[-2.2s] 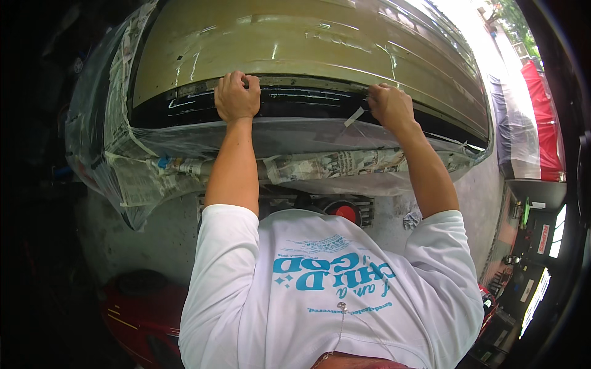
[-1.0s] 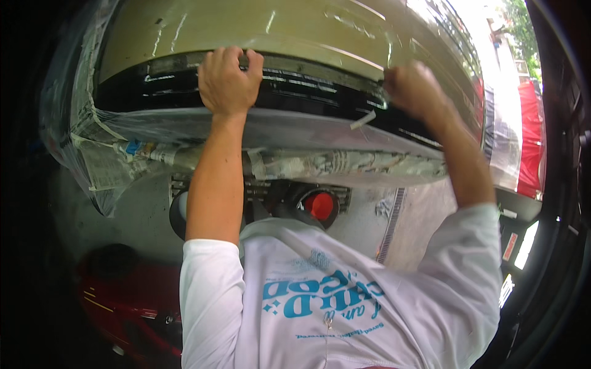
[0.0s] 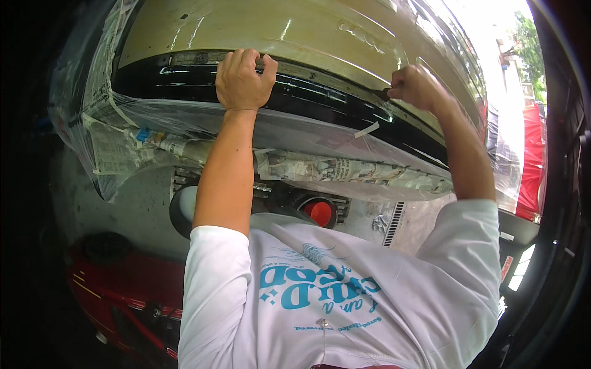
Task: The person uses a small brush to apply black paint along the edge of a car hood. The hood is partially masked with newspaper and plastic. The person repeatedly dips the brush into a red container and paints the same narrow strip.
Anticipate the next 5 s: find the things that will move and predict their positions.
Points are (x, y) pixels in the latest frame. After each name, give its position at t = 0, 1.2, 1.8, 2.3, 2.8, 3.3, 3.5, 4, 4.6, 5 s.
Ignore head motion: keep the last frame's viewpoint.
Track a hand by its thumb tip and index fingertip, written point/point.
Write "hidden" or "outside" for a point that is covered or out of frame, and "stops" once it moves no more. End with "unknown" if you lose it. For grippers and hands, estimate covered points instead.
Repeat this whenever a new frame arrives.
metal putty scraper: (385, 94) (384, 92) (382, 95) (435, 131) (428, 224) (365, 237) (334, 254) (333, 246) (345, 230) (339, 250)
left hand: (267, 56)/(259, 60) (269, 57)/(259, 60) (267, 60)/(258, 63) (255, 56)/(249, 60) (248, 53)/(243, 56) (249, 49)/(245, 50) (246, 48)/(241, 49) (245, 54)/(241, 55) (241, 56)/(235, 56) (249, 54)/(241, 56)
right hand: (392, 94)/(397, 91) (390, 88)/(396, 86) (388, 92)/(397, 90) (438, 145)/(436, 142) (426, 234)/(422, 231) (364, 237)/(361, 239) (335, 258)/(336, 259) (333, 248)/(332, 250) (345, 233)/(345, 234) (334, 252)/(339, 251)

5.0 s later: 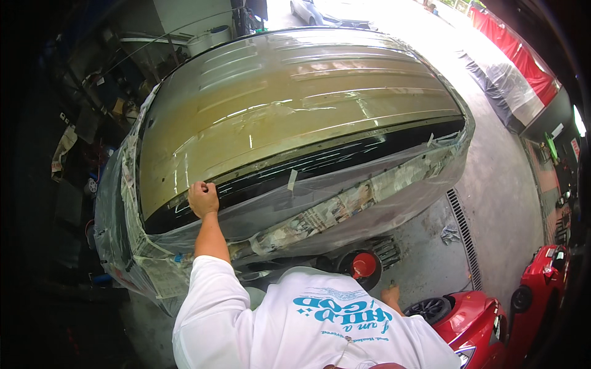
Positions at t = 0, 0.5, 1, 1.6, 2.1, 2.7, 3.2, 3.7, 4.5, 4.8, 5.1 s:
metal putty scraper: (392, 284) (386, 306) (383, 316) (365, 316) (389, 279) (392, 300) (379, 286) (352, 204) (291, 149) (292, 149) (287, 151)
left hand: (208, 184)/(205, 187) (208, 184)/(205, 186) (206, 174)/(202, 175) (198, 177)/(193, 181) (206, 183)/(203, 188) (215, 181)/(213, 186) (217, 182)/(215, 185) (202, 188)/(201, 192) (198, 190)/(198, 194) stops
right hand: (386, 288)/(394, 285) (380, 311)/(383, 310) (375, 321)/(378, 320) (356, 321)/(360, 321) (395, 283)/(400, 280) (386, 307)/(394, 302) (377, 290)/(385, 285) (354, 217)/(354, 212) (295, 154)/(296, 151) (293, 146)/(293, 140) (289, 151)/(293, 144)

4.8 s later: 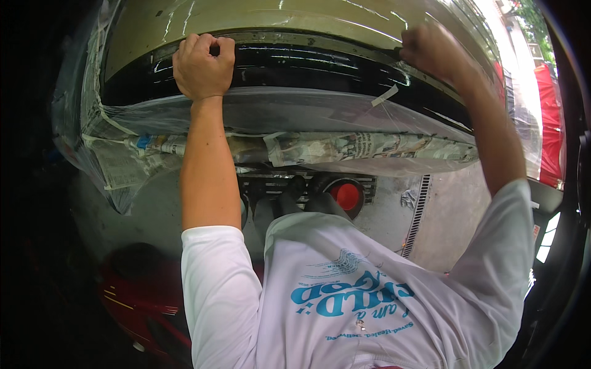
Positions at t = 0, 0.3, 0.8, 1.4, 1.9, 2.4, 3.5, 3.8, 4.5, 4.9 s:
right hand: (403, 53)/(405, 45) (400, 56)/(406, 51) (398, 42)/(405, 40) (398, 42)/(406, 40) (398, 44)/(408, 41) (403, 53)/(415, 52) (400, 43)/(412, 41) (397, 48)/(408, 44) (397, 42)/(407, 37) (398, 43)/(408, 39)

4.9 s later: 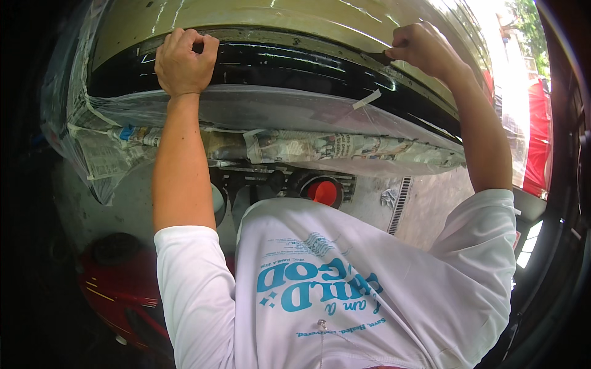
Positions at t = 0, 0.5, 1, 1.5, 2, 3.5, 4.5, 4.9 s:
metal putty scraper: (385, 56) (386, 61) (390, 66) (391, 66) (391, 64) (394, 67) stops
right hand: (390, 51)/(400, 49) (391, 61)/(403, 58) (394, 68)/(405, 70) (392, 69)/(406, 71) (394, 66)/(407, 66) (402, 74)/(401, 65) (400, 64)/(399, 62) (399, 76)/(402, 73)

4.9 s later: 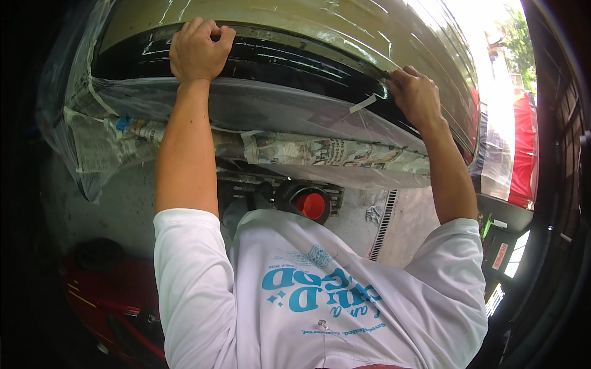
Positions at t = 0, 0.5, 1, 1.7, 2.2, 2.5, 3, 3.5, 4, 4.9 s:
metal putty scraper: (387, 76) (385, 71) (384, 77) (385, 73) (381, 71) (382, 69) (381, 69) (382, 74) (368, 69) (328, 249)
right hand: (391, 82)/(394, 79) (390, 78)/(392, 75) (385, 82)/(390, 79) (390, 78)/(393, 76) (389, 75)/(393, 72) (387, 70)/(391, 66) (387, 73)/(392, 69) (391, 72)/(393, 66) (377, 70)/(379, 67) (326, 251)/(326, 250)

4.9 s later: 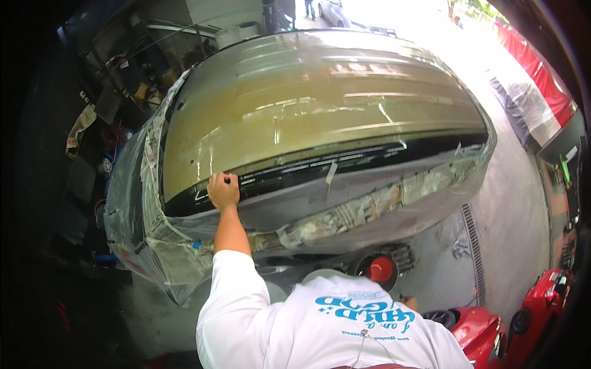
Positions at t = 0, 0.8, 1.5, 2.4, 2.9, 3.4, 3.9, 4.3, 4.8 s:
metal putty scraper: (403, 298) (390, 317) (392, 313) (398, 294) (410, 244) (395, 218) (398, 220) (386, 203) (327, 150)
left hand: (231, 174)/(228, 180) (232, 171)/(229, 173) (234, 172)/(231, 174) (241, 176)/(240, 174) (238, 167)/(238, 170) (235, 168)/(236, 173) (235, 168)/(236, 172) (232, 169)/(233, 175) (231, 169)/(231, 175)
right hand: (401, 300)/(402, 300) (390, 321)/(394, 318) (393, 317)/(400, 314) (398, 300)/(405, 296) (409, 249)/(409, 251) (397, 224)/(396, 226) (396, 227)/(396, 227) (386, 210)/(385, 207) (332, 155)/(334, 148)

